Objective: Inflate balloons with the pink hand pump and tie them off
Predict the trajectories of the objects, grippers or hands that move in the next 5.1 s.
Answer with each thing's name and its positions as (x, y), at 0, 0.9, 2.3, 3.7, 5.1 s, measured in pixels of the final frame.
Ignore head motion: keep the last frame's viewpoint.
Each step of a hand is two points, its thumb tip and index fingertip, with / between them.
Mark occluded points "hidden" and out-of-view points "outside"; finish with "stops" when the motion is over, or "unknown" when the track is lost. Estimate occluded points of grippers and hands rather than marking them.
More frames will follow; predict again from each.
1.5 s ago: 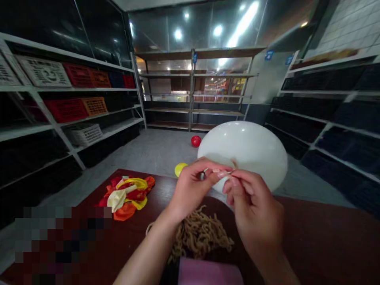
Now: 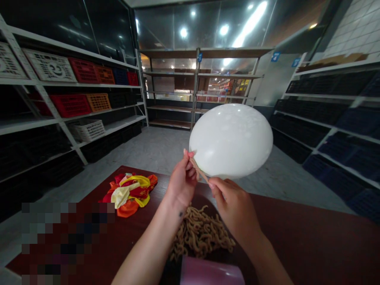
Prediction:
white balloon: (231, 142) (196, 166) stops
pink hand pump: (210, 272) (210, 272) (211, 259) (230, 232) (224, 272)
pale yellow balloon: (121, 196) (121, 196) hidden (213, 216) (180, 188)
left hand: (189, 148)/(195, 158) (192, 156)/(192, 152) (123, 210)/(126, 208) (203, 195)/(208, 214) (180, 186)/(182, 180)
right hand: (213, 185)/(208, 189) (240, 183)/(229, 185) (204, 234)/(200, 241) (232, 206)/(211, 206) (211, 234)/(196, 244)

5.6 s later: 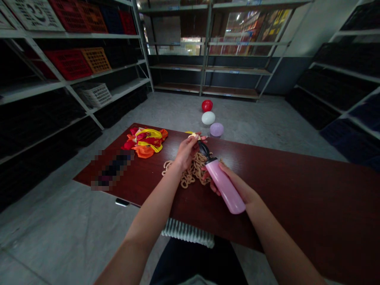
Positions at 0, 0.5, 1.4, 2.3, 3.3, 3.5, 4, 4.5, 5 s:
pink hand pump: (224, 185) (225, 184) (223, 186) (210, 184) (220, 157) (216, 159) (210, 169) (213, 182) (213, 185)
pale yellow balloon: (195, 136) (196, 136) (196, 136) (152, 133) (143, 148) (139, 143) (157, 150) (154, 163) (122, 157)
left hand: (198, 136)/(201, 133) (202, 138)/(205, 136) (200, 136)/(209, 138) (162, 128)/(169, 127) (149, 128)/(158, 142) (155, 130)/(162, 143) (177, 145)/(182, 157) (182, 159)/(180, 168) (149, 148)/(154, 158)
right hand: (218, 163)/(203, 169) (219, 160)/(203, 168) (218, 162)/(203, 170) (206, 189)/(202, 174) (225, 162)/(230, 154) (219, 165)/(225, 157) (215, 176)/(221, 163) (220, 187)/(224, 176) (217, 189)/(221, 175)

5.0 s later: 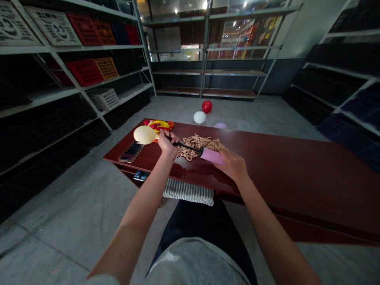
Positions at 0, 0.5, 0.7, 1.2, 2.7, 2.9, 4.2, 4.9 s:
pink hand pump: (211, 156) (214, 150) (217, 148) (211, 150) (213, 147) (208, 150) (223, 143) (208, 149)
pale yellow balloon: (144, 135) (147, 115) (170, 112) (166, 124) (169, 122) (158, 129) (192, 97) (143, 119)
left hand: (163, 129)/(167, 136) (166, 112)/(174, 120) (189, 112)/(197, 122) (183, 122)/(187, 132) (187, 120)/(191, 131) (176, 126)/(180, 135) (209, 107)/(211, 120) (167, 118)/(167, 126)
right hand: (215, 161)/(217, 151) (214, 158)/(219, 150) (215, 156)/(221, 148) (211, 157)/(216, 145) (214, 154)/(217, 145) (210, 156)/(213, 147) (219, 151)/(225, 147) (211, 156)/(214, 145)

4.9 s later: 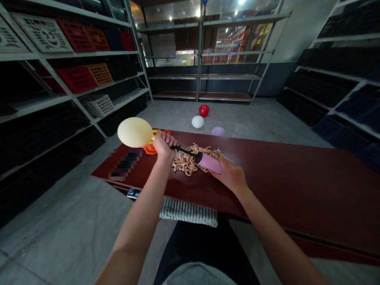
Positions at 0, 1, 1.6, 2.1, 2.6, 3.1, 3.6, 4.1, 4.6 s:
pink hand pump: (209, 162) (225, 156) (208, 162) (210, 161) (224, 154) (212, 159) (207, 162) (221, 156) (226, 155)
pale yellow balloon: (135, 132) (182, 111) (150, 133) (107, 106) (182, 88) (164, 132) (125, 127) (124, 92) (187, 104)
left hand: (162, 129)/(163, 139) (206, 116)/(207, 130) (176, 133)/(175, 142) (147, 106)/(150, 123) (204, 102)/(209, 118) (186, 131)/(187, 140) (155, 126)/(155, 136) (162, 93)/(171, 115) (209, 112)/(212, 130)
right hand: (212, 169)/(215, 156) (219, 164)/(226, 159) (211, 169)/(214, 155) (211, 170)/(214, 157) (219, 164)/(222, 157) (216, 167)/(217, 155) (213, 169)/(213, 158) (218, 166)/(222, 157) (220, 163)/(226, 158)

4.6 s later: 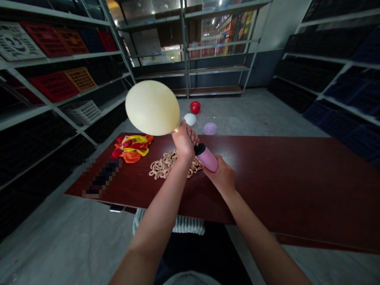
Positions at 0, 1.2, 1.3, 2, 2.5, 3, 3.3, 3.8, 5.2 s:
pink hand pump: (207, 158) (191, 166) (197, 163) (204, 159) (191, 166) (194, 151) (206, 149) (204, 148) (201, 148)
pale yellow balloon: (153, 108) (24, 126) (36, 115) (142, 129) (105, 142) (34, 133) (88, 123) (133, 132) (101, 106)
left hand: (181, 114)/(186, 133) (103, 115)/(113, 136) (112, 108)/(123, 130) (174, 125)/(178, 139) (142, 139)/(140, 149) (100, 119)/(110, 135) (136, 116)/(144, 130) (168, 124)/(175, 139) (145, 101)/(148, 117)
right hand: (204, 166)/(210, 160) (198, 172)/(200, 161) (200, 170)/(204, 159) (204, 164)/(209, 159) (197, 171)/(200, 159) (202, 154)/(207, 145) (210, 151)/(214, 144) (208, 152)/(211, 144) (203, 155)/(209, 148)

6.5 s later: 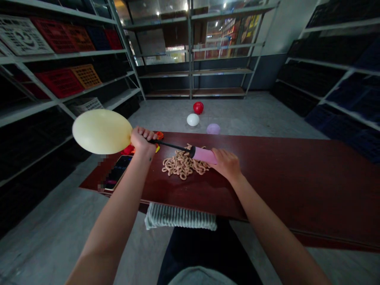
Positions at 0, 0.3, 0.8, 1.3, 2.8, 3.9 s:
pink hand pump: (204, 155) (212, 151) (222, 144) (207, 151) (220, 143) (203, 155)
pale yellow balloon: (102, 131) (98, 118) (179, 84) (151, 122) (180, 93) (96, 127)
left hand: (143, 126)/(140, 135) (144, 110)/(149, 123) (205, 105)/(208, 118) (182, 126)/(180, 134) (202, 105)/(204, 118) (141, 124)/(139, 135)
right hand: (209, 159)/(212, 152) (211, 157)/(216, 150) (216, 152)/(223, 146) (209, 157)/(214, 150) (216, 151)/(222, 145) (208, 159)/(212, 152)

